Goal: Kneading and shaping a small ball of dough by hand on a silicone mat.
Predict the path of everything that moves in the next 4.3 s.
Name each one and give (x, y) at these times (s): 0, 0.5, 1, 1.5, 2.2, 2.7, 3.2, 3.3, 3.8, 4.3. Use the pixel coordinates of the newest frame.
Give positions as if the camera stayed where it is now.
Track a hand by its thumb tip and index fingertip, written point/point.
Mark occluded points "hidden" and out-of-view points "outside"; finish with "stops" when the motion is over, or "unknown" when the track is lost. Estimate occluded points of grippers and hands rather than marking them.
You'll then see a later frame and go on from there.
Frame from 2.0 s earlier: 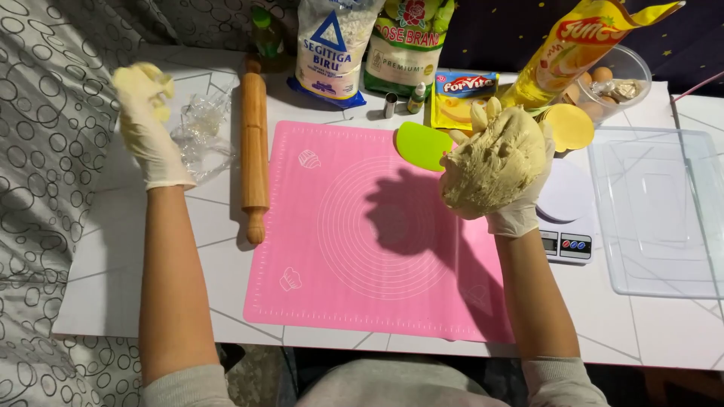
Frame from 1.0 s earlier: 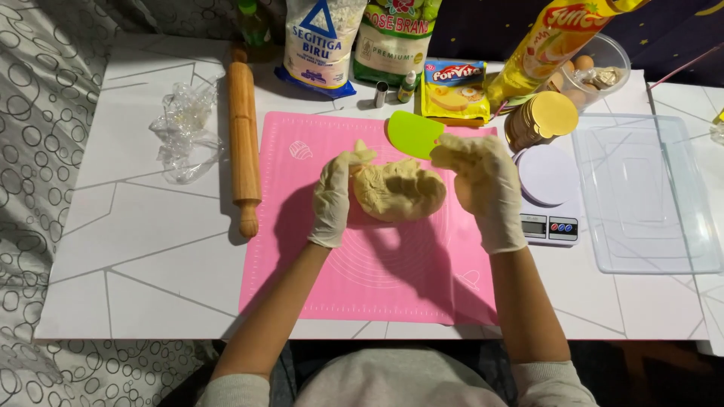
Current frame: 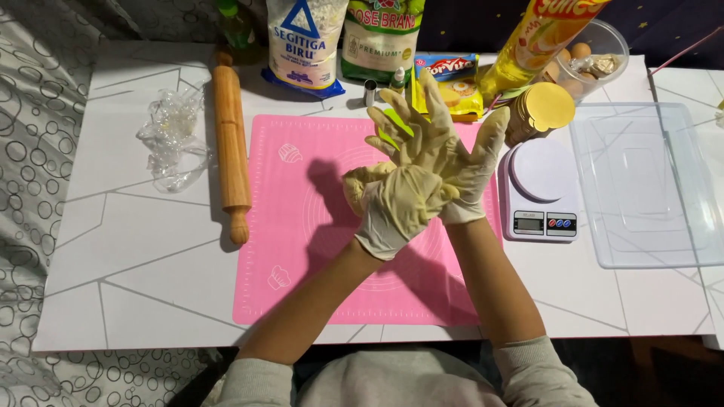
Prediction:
left hand: (456, 190)/(435, 206) (465, 183)/(450, 181) (417, 166)/(403, 178) (432, 160)/(412, 165) (424, 151)/(401, 148) (430, 175)/(424, 181) (303, 105)/(344, 63) (299, 110)/(351, 63) (306, 116)/(363, 72) (346, 127)/(407, 110)
right hand: (502, 118)/(421, 69) (510, 120)/(417, 92) (476, 153)/(404, 122) (445, 135)/(403, 98) (503, 163)/(414, 97) (469, 150)/(418, 101) (384, 202)/(399, 176) (365, 203)/(375, 179) (354, 215)/(359, 217) (434, 143)/(438, 156)

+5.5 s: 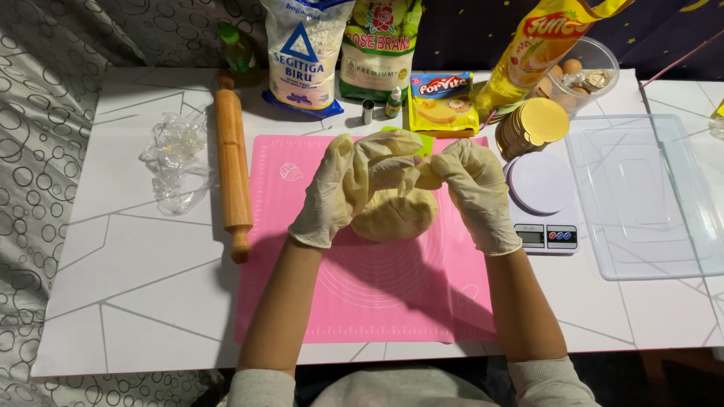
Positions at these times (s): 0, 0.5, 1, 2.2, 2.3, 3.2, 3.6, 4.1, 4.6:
torn latex glove: hidden hidden hidden (364, 210) (371, 210) (402, 182) (381, 180) (173, 222) (164, 240)
small torn glove fingertip: (428, 173) (437, 153) (461, 129) (369, 158) stops
left hand: (326, 135)/(380, 120) (330, 135)/(399, 121) (339, 163)/(369, 162) (389, 180)/(404, 172) (387, 181)/(411, 175) (382, 191)/(390, 171) (372, 185)/(378, 165) (159, 228)/(154, 207) (151, 258)/(137, 233)
right hand: (427, 157)/(430, 169) (391, 168)/(407, 139) (462, 131)/(459, 139) (420, 161)/(407, 168) (424, 154)/(413, 166) (430, 153)/(425, 159) (395, 192)/(391, 189) (388, 236)/(390, 176) (422, 183)/(419, 161)

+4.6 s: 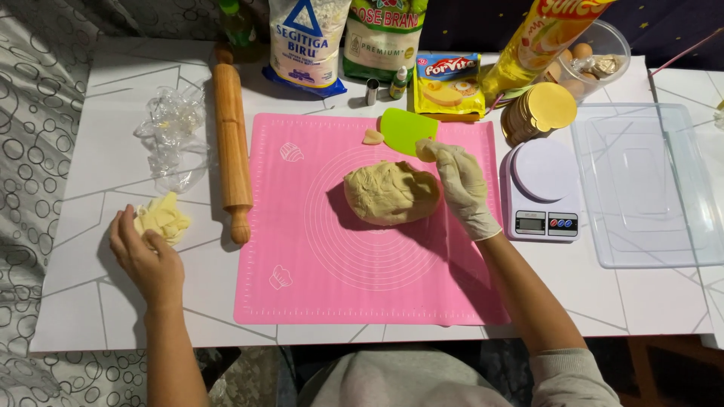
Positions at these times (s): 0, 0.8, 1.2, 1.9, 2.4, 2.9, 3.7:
torn latex glove: (162, 218) (371, 138) (346, 130) (172, 133) (155, 128) (126, 157) (120, 161)
crumpled clear plastic wrap: (174, 136) (174, 136) (174, 136) (174, 136) (176, 123) (161, 155) (168, 165)
left hand: (149, 236)/(134, 210) (371, 144)/(370, 127) (349, 139)/(345, 129) (167, 135)/(165, 124) (159, 150)/(158, 127) (126, 171)/(114, 159) (95, 156)/(100, 150)
right hand: (425, 164)/(423, 142) (425, 165)/(411, 164) (427, 159)/(412, 162) (468, 150)/(448, 161) (446, 169)/(429, 163) stops

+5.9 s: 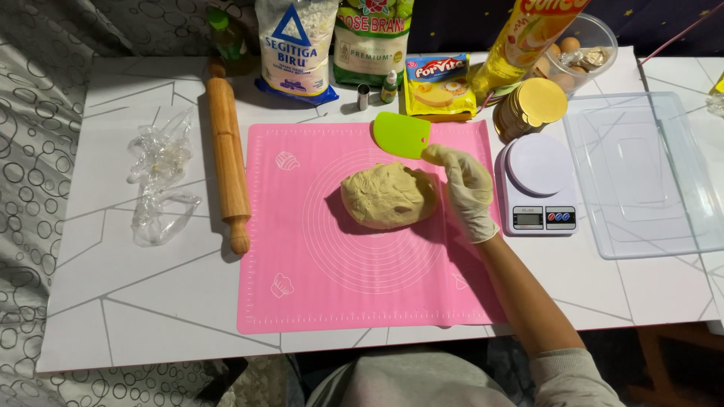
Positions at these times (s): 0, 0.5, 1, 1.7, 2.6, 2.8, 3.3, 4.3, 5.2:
ball of pale dough: (388, 196) (388, 196) (388, 196) (372, 194) (378, 188) (380, 179) (375, 189) (371, 196) (373, 198)
right hand: (445, 155)/(432, 152) (397, 198)/(398, 160) (404, 171)/(391, 157) (372, 184)/(360, 164) (339, 214)/(333, 182) (366, 174)/(370, 164) (410, 126)/(393, 119) (387, 192)/(386, 150) (408, 184)/(403, 163)

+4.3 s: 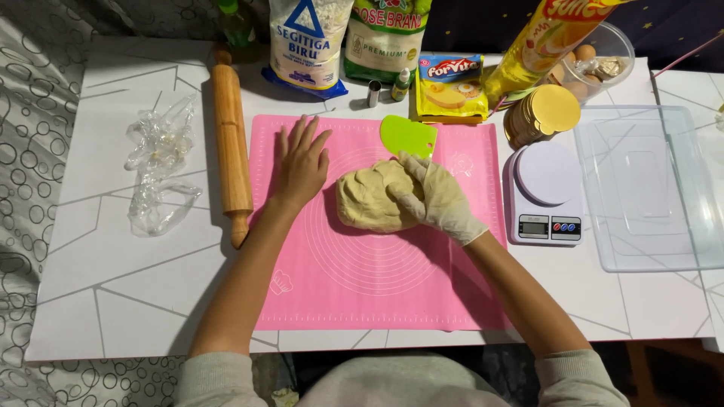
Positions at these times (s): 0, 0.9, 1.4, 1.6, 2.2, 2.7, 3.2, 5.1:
left hand: (328, 150)/(330, 130) (346, 143)/(349, 117) (326, 161)/(329, 135) (322, 161)/(331, 140) (314, 154)/(322, 141) (313, 153)/(323, 141) (313, 153)/(320, 137) (310, 150)/(318, 135)
right hand: (398, 193)/(399, 150) (421, 187)/(417, 165) (398, 208)/(390, 190) (414, 180)/(406, 170) (367, 215)/(368, 169) (358, 243)/(348, 174) (364, 235)/(352, 168) (389, 180)/(387, 147)

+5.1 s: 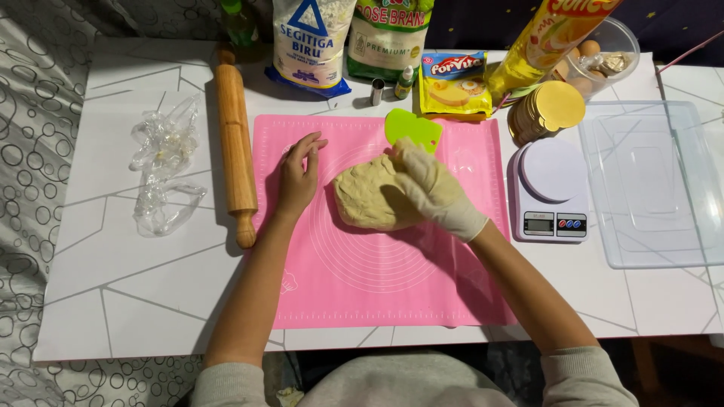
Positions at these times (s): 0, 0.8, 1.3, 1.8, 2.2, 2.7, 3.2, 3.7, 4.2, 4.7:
cream latex glove: hidden hidden hidden hidden hidden hidden (137, 235) (125, 228) (92, 242) (319, 178)
left hand: (315, 149)/(322, 134) (315, 149)/(321, 134) (314, 150)/(321, 134) (314, 148)/(321, 133) (314, 149)/(323, 136) (330, 159)/(336, 142) (325, 160)/(332, 146) (178, 224)/(178, 208) (63, 250)/(58, 242) (296, 150)/(304, 147)
right hand: (394, 178)/(392, 145) (384, 205)/(382, 162) (369, 230)/(360, 174) (393, 158)/(370, 152) (378, 200)/(372, 158) (403, 168)/(395, 149) (397, 206)/(396, 159) (398, 204)/(398, 161) (423, 176)/(412, 153) (387, 181)/(376, 164)

